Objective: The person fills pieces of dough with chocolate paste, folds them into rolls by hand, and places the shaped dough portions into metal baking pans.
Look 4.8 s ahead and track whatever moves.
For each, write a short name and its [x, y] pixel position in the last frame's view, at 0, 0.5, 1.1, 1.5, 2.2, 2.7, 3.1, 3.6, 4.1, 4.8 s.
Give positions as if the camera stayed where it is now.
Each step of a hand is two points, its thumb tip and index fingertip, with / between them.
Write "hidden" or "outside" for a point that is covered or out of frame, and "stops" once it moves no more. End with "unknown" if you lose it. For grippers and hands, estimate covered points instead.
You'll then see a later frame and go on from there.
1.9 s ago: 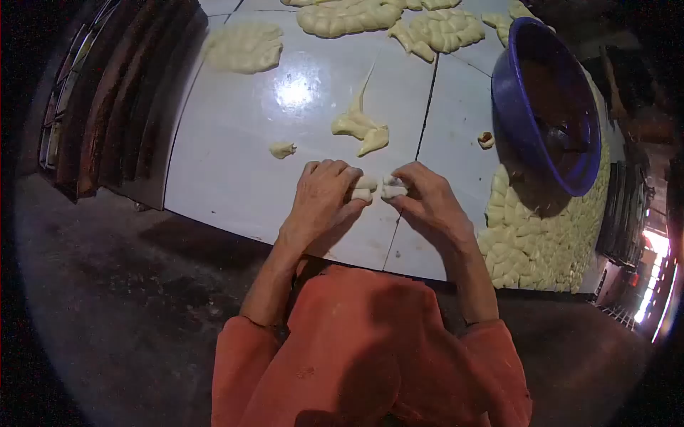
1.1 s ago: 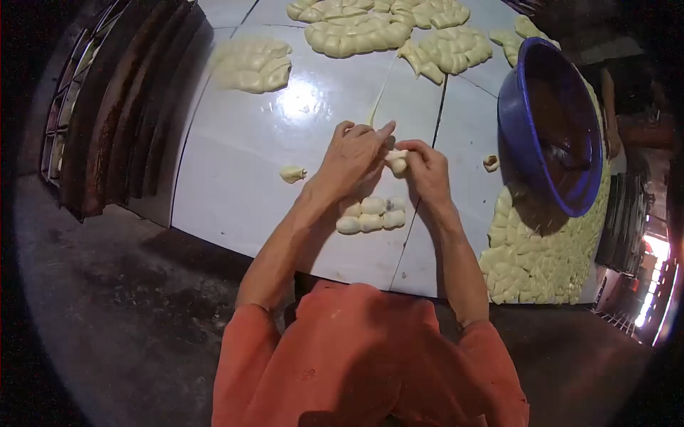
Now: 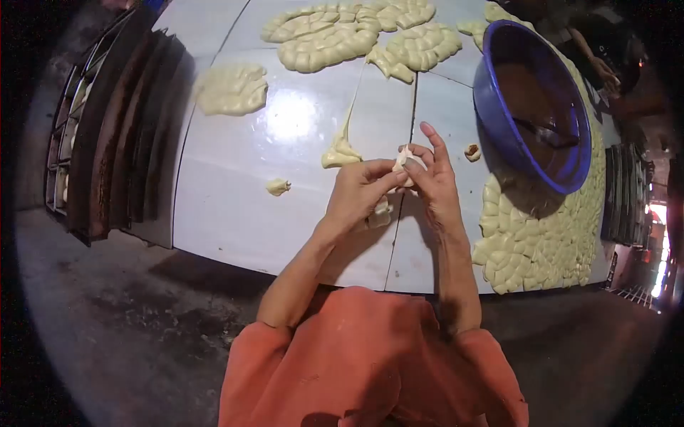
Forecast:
dough piece for a filled roll: [406, 163] [449, 177] [534, 129] [528, 136] [443, 169] [417, 179] [425, 185] [408, 197] [398, 213] [399, 212]
dough piece for a filled roll: [342, 155] [342, 155] [342, 155] [342, 155] [342, 155] [342, 155] [342, 155] [342, 155] [345, 153] [357, 165]
left hand: [402, 173]/[403, 164] [455, 170]/[432, 122] [477, 182]/[470, 160] [476, 186]/[470, 171] [423, 158]/[427, 158] [420, 150]/[420, 153] [420, 176]/[425, 169] [403, 176]/[408, 173] [355, 165]/[331, 138] [335, 162]/[330, 145]
right hand: [409, 159]/[421, 125] [449, 181]/[453, 166] [542, 118]/[538, 117] [529, 130]/[526, 135] [444, 177]/[448, 156] [427, 180]/[423, 168] [418, 189]/[430, 172] [418, 202]/[422, 183] [406, 199]/[408, 185] [356, 167]/[357, 159]

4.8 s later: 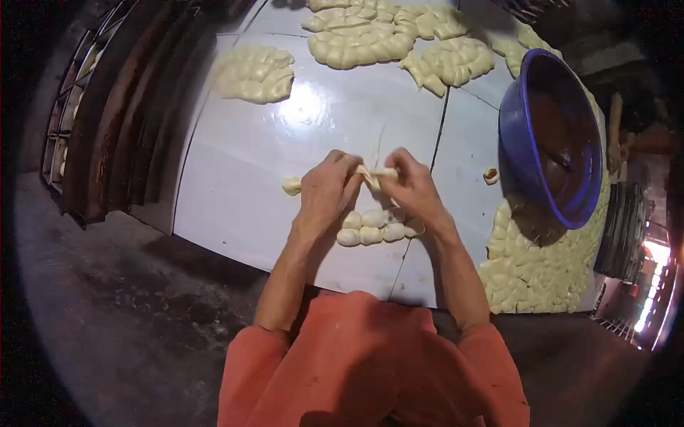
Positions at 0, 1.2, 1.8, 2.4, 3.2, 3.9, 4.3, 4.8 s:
dough piece for a filled roll: [379, 175] [435, 164] [445, 182] [553, 173] [537, 180] [447, 170] [448, 186] [432, 203]
left hand: [360, 170]/[356, 151] [372, 174]/[372, 140] [442, 195]/[424, 142] [472, 227]/[456, 170] [507, 186]/[506, 184] [450, 174]/[448, 165] [455, 196]/[454, 181] [434, 196]/[432, 187]
right hand: [381, 178]/[382, 169] [454, 167]/[441, 147] [446, 188]/[454, 173] [572, 168]/[568, 162] [562, 164]/[556, 158] [452, 183]/[453, 174] [451, 202]/[457, 184] [436, 190]/[445, 176]

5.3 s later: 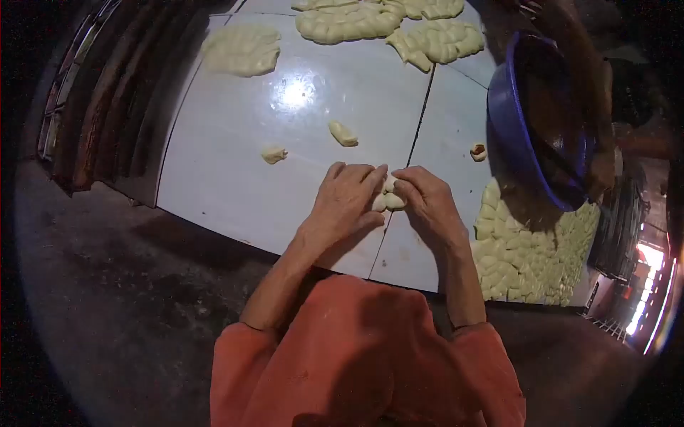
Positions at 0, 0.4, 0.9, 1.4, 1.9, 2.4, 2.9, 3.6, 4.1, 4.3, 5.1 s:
cluster of filled dough rolls: [382, 199] [384, 198] [352, 201] [292, 214] hidden outside stops
dough piece for a filled roll: [395, 201] [395, 201] [370, 202] hidden hidden hidden hidden hidden hidden hidden hidden
dough piece for a filled roll: [391, 184] [390, 184] [355, 186] hidden hidden hidden hidden hidden hidden hidden hidden
soft dough chunk: hidden hidden hidden hidden hidden hidden hidden [241, 58] [243, 59] [235, 60] [334, 181]
left hand: [383, 213]/[386, 168] [377, 222]/[384, 159] [341, 212]/[345, 173] [285, 217]/[286, 192] unknown
right hand: [399, 185]/[401, 172] [388, 216]/[397, 171] [362, 217]/[364, 174] [309, 219]/[312, 189] unknown

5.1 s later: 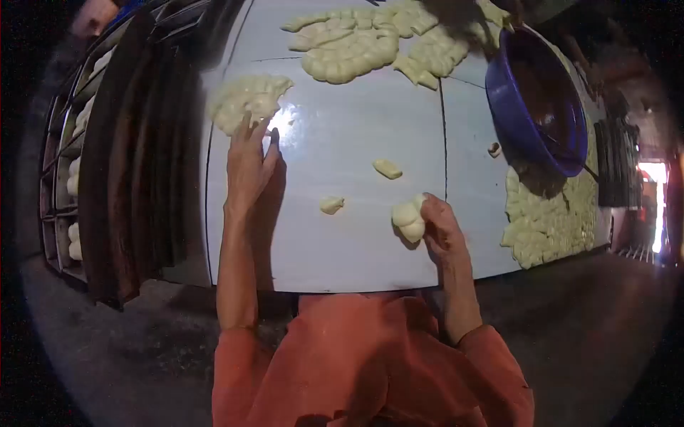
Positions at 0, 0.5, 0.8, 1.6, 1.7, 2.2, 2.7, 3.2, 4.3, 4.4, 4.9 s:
soft dough chunk: [409, 218] [399, 237] [407, 237] [406, 242] [408, 243] [417, 241] [403, 226] hidden [394, 225] stops
dough piece for a filled roll: hidden hidden hidden hidden hidden [436, 239] [444, 248] [448, 224] [537, 124] [518, 126] [546, 128]
left hand: [271, 137]/[267, 114] [394, 225]/[396, 205] [394, 227]/[400, 212] [403, 231]/[401, 224] [402, 233]/[401, 223] [417, 245]/[426, 215] [416, 242]/[421, 236] [456, 232]/[446, 214] [503, 184]/[494, 163] [497, 177]/[490, 163] [506, 170]/[500, 162]
right hand: [423, 200]/[412, 203] [406, 227]/[399, 228] [431, 232]/[442, 217] [410, 234]/[412, 224] [417, 235]/[417, 232] [429, 240]/[431, 234] [439, 253]/[441, 246] [459, 229]/[451, 217] [546, 118]/[543, 113] [527, 125]/[523, 120] [558, 109]/[552, 109]

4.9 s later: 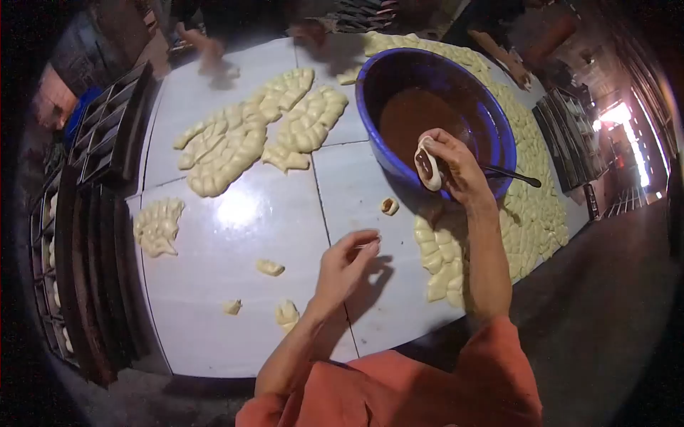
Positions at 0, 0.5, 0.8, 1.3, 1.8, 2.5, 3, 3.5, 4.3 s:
small dough scrap: [232, 307] [232, 307] [232, 307] [232, 307] [232, 307] [232, 309] [211, 316] stops
soft dough chunk: [286, 314] [286, 314] [286, 314] [286, 314] [286, 314] [286, 322] [301, 321] [318, 319] hidden
dough piece for a filled roll: [427, 167] [339, 243] [311, 242] [303, 258] [288, 282] [254, 289] stops
dough piece for a filled roll: hidden hidden hidden hidden hidden hidden hidden [329, 317] [361, 306]
left hand: [374, 242]/[374, 231] [317, 248]/[323, 238] [301, 253]/[302, 240] [289, 272]/[292, 256] [274, 289]/[275, 278] [224, 316]/[219, 307] [271, 344]/[235, 305] [315, 326]/[314, 319] [349, 311]/[348, 296]
right hand: [427, 140]/[421, 143] [338, 266]/[336, 230] [313, 258]/[304, 245] [300, 277]/[297, 264] [271, 285]/[276, 269] [281, 318]/[276, 299] [289, 319]/[290, 308] [320, 322]/[322, 317] [358, 301]/[357, 292]

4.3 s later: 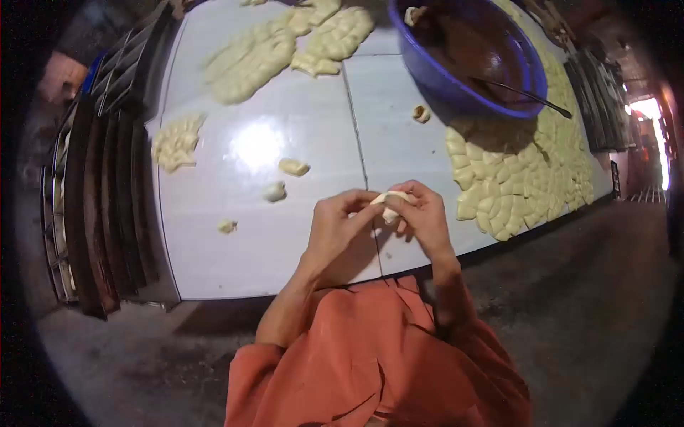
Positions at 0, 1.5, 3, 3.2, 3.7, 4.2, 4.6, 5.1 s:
oblong dough scrap: [294, 167] hidden hidden hidden hidden [326, 152] [322, 178] [357, 187]
dough piece for a filled roll: [391, 205] [450, 71] [302, 147] [302, 168] [257, 172] [266, 179] stops
left hand: [378, 207]/[378, 193] [351, 160]/[346, 145] [285, 150]/[292, 138] [280, 161]/[292, 150] [228, 156]/[243, 149] [222, 184]/[221, 174] [309, 188]/[313, 176] [243, 231]/[224, 214]
right hand: [388, 199]/[387, 192] [449, 67]/[450, 70] [298, 164]/[296, 149] [289, 162]/[295, 145] [253, 174]/[250, 162] [319, 147]/[325, 133] [310, 173]/[311, 163] [353, 175]/[350, 175]

